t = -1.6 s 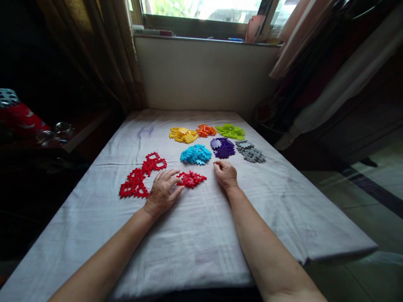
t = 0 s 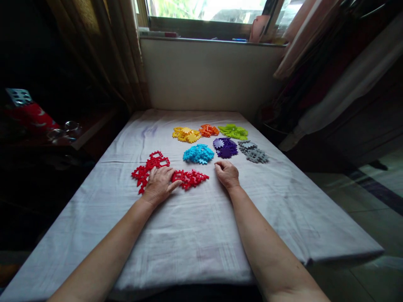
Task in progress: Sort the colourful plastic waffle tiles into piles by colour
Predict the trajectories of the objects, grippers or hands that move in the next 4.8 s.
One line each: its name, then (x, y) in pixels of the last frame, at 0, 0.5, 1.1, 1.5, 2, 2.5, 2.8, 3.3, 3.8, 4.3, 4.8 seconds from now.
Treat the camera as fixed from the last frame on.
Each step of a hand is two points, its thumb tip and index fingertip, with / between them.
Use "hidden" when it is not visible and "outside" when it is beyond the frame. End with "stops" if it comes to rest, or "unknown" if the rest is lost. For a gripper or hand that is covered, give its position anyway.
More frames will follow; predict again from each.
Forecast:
red triangular waffle tile: (143, 188) (143, 188) (153, 185) (162, 174) (175, 176) hidden hidden hidden hidden hidden hidden
red square frame tile: (163, 163) (163, 163) (163, 163) (163, 163) (164, 162) (164, 162) (170, 166) (172, 178) hidden hidden hidden
red waffle tile: hidden hidden hidden hidden hidden hidden hidden (153, 164) (152, 165) (168, 168) (177, 170)
left hand: (179, 181)/(176, 172) (143, 183)/(137, 182) (157, 190)/(154, 184) (153, 171)/(155, 170) (173, 165)/(175, 163) (163, 166)/(164, 166) (161, 166)/(163, 167) (163, 172)/(164, 173) (156, 166)/(153, 165) (168, 170)/(165, 164) (182, 171)/(182, 166)

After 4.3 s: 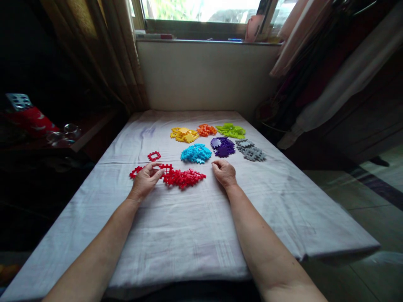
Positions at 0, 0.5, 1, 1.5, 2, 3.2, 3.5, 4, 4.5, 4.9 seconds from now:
red waffle tile: (165, 168) (174, 170) hidden hidden hidden hidden hidden hidden hidden hidden
red waffle tile: hidden (147, 169) (150, 167) (164, 162) (177, 173) hidden hidden hidden hidden hidden
red square frame tile: (154, 156) (154, 156) (154, 156) (154, 156) (154, 156) (176, 167) (177, 172) hidden hidden hidden
left hand: (165, 170)/(162, 164) (179, 170)/(179, 166) (155, 169)/(148, 164) (164, 169)/(162, 161) (180, 178)/(180, 166) (173, 174)/(175, 173) (174, 179)/(176, 177) (139, 174)/(133, 169) (141, 176)/(132, 171) (142, 172)/(136, 167)

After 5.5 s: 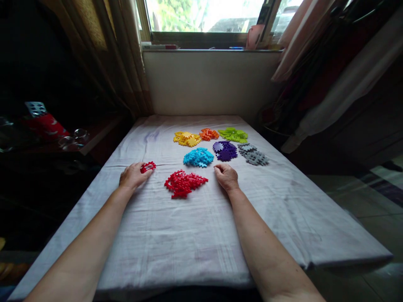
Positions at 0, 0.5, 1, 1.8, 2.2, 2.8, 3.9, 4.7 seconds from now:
red waffle tile: (148, 167) (177, 176) (180, 177) hidden hidden hidden hidden hidden
red triangular waffle tile: hidden (142, 176) (142, 175) (175, 174) hidden hidden hidden hidden
pile of red tiles: (184, 183) (184, 183) (184, 183) (184, 183) (183, 181) (159, 164) (157, 160) (157, 160)
pile of light blue tiles: (198, 158) (198, 158) (198, 158) (198, 158) (198, 158) (198, 158) (198, 158) (176, 160)
pile of purple tiles: (225, 151) (225, 151) (225, 151) (225, 151) (225, 151) (225, 151) (225, 151) (188, 156)
pile of grey tiles: (253, 154) (253, 154) (253, 154) (253, 154) (253, 154) (253, 154) (250, 154) (191, 161)
left hand: (151, 170)/(145, 165) (184, 184)/(182, 171) (150, 179)/(144, 168) (180, 180)/(179, 170) (182, 193)/(179, 171) (162, 172)/(156, 159) (126, 158)/(124, 156) (131, 159)/(131, 158)
right hand: (216, 168)/(213, 168) (216, 168)/(213, 168) (216, 168)/(213, 168) (209, 170)/(209, 167) (192, 191)/(191, 177) (167, 171)/(166, 164) (257, 145)/(261, 144) (186, 155)/(188, 146)

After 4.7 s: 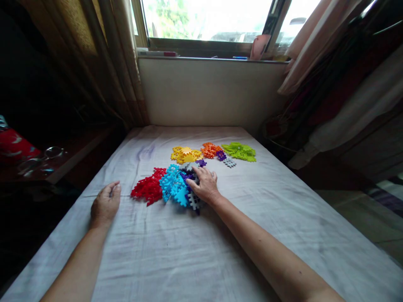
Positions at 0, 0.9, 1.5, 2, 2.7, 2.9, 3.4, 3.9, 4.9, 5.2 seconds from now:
pile of red tiles: (149, 187) (149, 187) (149, 187) (148, 188) (140, 191) (144, 180) (126, 180) hidden hidden hidden
pile of light blue tiles: (174, 185) (172, 198) (172, 198) (172, 198) (168, 203) (169, 203) (145, 203) (144, 209) stops
pile of purple tiles: (189, 180) (187, 190) (187, 190) (187, 190) (188, 187) (190, 187) (181, 191) (172, 195) (156, 188) (155, 192)
pile of grey tiles: (193, 189) (198, 188) (198, 188) (198, 188) (198, 188) (187, 222) (172, 234) (172, 234) hidden hidden
pile of lime green tiles: (239, 152) (233, 152) (212, 169) (200, 174) (191, 182) (195, 177) (195, 177) (186, 173) hidden hidden
pile of orange tiles: (211, 151) (211, 151) (199, 151) (176, 162) (124, 171) (124, 171) (124, 171) (124, 171) hidden hidden
pile of yellow tiles: (186, 155) (186, 155) (186, 155) (171, 159) (146, 163) (146, 163) (146, 163) (146, 163) (154, 158) (140, 164)
left hand: (118, 186)/(118, 183) (119, 188)/(118, 186) (120, 188)/(121, 185) (140, 196)/(139, 185) (143, 190)/(139, 180) (162, 194)/(148, 178) (134, 187)/(130, 175) (145, 189)/(139, 177) (138, 191)/(131, 182) (144, 190)/(138, 174)
right hand: (186, 180)/(189, 167) (236, 145)/(236, 147) (218, 138)/(220, 138) (175, 155)/(174, 153) (187, 192)/(189, 166) (201, 229)/(199, 192) (145, 185)/(148, 161) (196, 167)/(203, 161) (165, 154)/(170, 150) (160, 168)/(161, 160)

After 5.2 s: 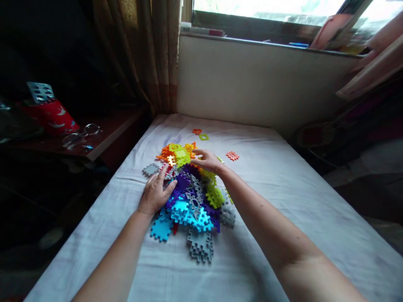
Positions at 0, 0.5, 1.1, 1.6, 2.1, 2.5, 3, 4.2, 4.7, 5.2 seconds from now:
pile of light blue tiles: (188, 215) (190, 229) hidden hidden hidden hidden hidden hidden hidden hidden
pile of purple tiles: (184, 185) (195, 187) hidden hidden hidden hidden hidden hidden hidden hidden
left hand: (174, 180)/(168, 163) (183, 230)/(181, 189) (184, 177)/(183, 160) (174, 179)/(165, 167) (169, 151)/(162, 146) (185, 153)/(177, 146) (188, 155)/(185, 154) (175, 188)/(171, 173) unknown
right hand: (189, 161)/(189, 152) (207, 261)/(198, 204) (211, 174)/(211, 160) (207, 216)/(213, 191) (228, 171)/(232, 163) (214, 168)/(220, 160) (194, 154)/(197, 146) (238, 199)/(238, 192) (225, 193)/(222, 187) (222, 189)/(220, 185)

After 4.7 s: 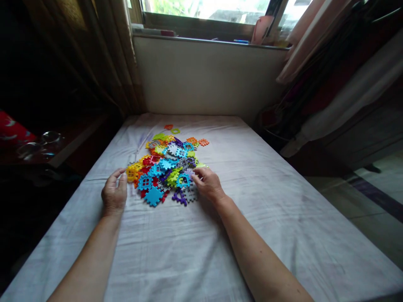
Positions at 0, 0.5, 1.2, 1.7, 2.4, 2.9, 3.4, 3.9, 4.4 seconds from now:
light blue frame tile: (183, 180) (184, 182) (212, 166) (222, 166) (221, 166) (221, 166) hidden hidden hidden
light blue solid tile: (154, 196) (154, 196) (154, 196) (154, 196) (153, 197) (160, 186) (221, 163) (226, 166) (229, 167)
right hand: (192, 176)/(191, 172) (190, 173)/(189, 170) (210, 172)/(208, 162) (221, 169)/(222, 162) (150, 206)/(151, 192) (155, 197)/(154, 181) (219, 166)/(221, 158) (223, 168)/(224, 162) (196, 165)/(193, 165)

